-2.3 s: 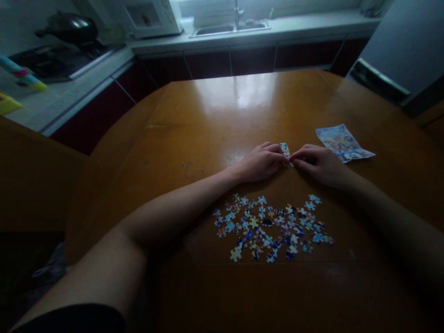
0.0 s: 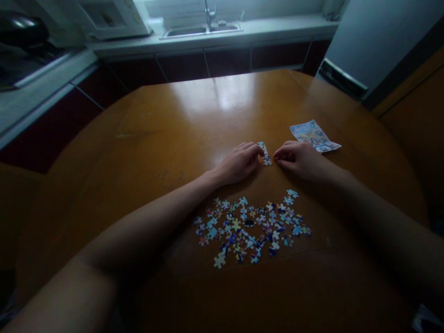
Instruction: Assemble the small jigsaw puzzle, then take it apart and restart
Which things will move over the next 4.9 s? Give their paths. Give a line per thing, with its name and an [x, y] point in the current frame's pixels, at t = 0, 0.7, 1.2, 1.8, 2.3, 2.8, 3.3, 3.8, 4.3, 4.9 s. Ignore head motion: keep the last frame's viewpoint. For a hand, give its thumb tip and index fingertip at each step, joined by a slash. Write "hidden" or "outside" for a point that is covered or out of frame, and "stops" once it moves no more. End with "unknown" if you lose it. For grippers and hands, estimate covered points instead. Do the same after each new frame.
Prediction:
right hand: [276, 162]/[273, 163] [277, 160]/[271, 162] [277, 183]/[273, 185] [273, 213]/[276, 218] [264, 212]/[269, 219] [266, 190]/[270, 197] [267, 170]/[273, 176] [267, 170]/[273, 176] [266, 170]/[272, 175] [272, 178]/[273, 181]

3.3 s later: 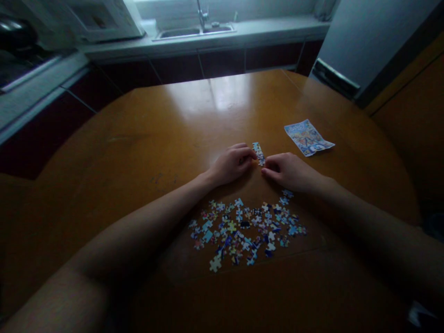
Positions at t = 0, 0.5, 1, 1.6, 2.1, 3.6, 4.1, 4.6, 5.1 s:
left hand: [250, 160]/[256, 162] [250, 159]/[256, 161] [251, 160]/[255, 161] [251, 160]/[256, 161] [251, 159]/[256, 161] [261, 165]/[261, 159] [259, 165]/[259, 162] [254, 159]/[261, 161] [255, 164]/[264, 166]
right hand: [263, 171]/[269, 176] [263, 171]/[269, 176] [262, 170]/[268, 176] [267, 179]/[268, 182] [291, 244]/[287, 244] [263, 161]/[266, 160] [268, 165]/[268, 166] [271, 166]/[268, 168] [268, 167]/[265, 173]

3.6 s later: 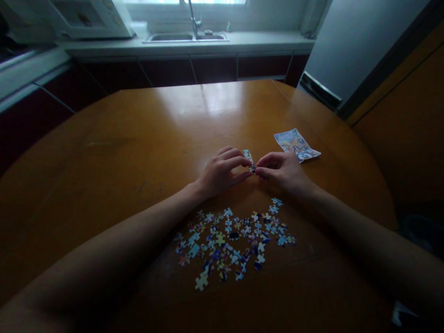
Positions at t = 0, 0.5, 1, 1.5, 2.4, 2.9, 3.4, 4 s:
left hand: [251, 173]/[252, 168] [250, 174]/[249, 171] [244, 168]/[252, 170] [246, 172]/[255, 174] [244, 171]/[254, 175] [246, 169]/[256, 166] [246, 173]/[258, 172] [242, 165]/[252, 166]
right hand: [253, 170]/[257, 169] [258, 175]/[258, 176] [261, 174]/[258, 176] [258, 176]/[255, 182] [266, 168]/[261, 170] [265, 169]/[262, 172] [265, 170]/[261, 173] [259, 182]/[264, 181]

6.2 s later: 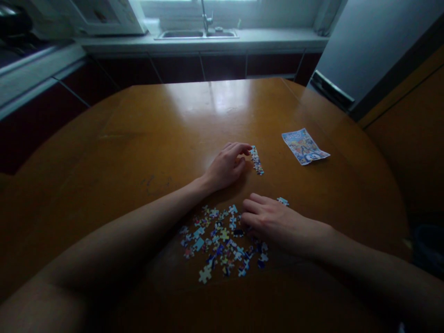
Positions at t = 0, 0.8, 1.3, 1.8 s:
left hand: [242, 159]/[252, 151] [255, 168]/[258, 163] [262, 177]/[258, 170] [260, 173]/[259, 169]
right hand: [247, 228]/[250, 230] [267, 167]/[268, 164] [263, 170]/[263, 167] [261, 171]/[260, 168]

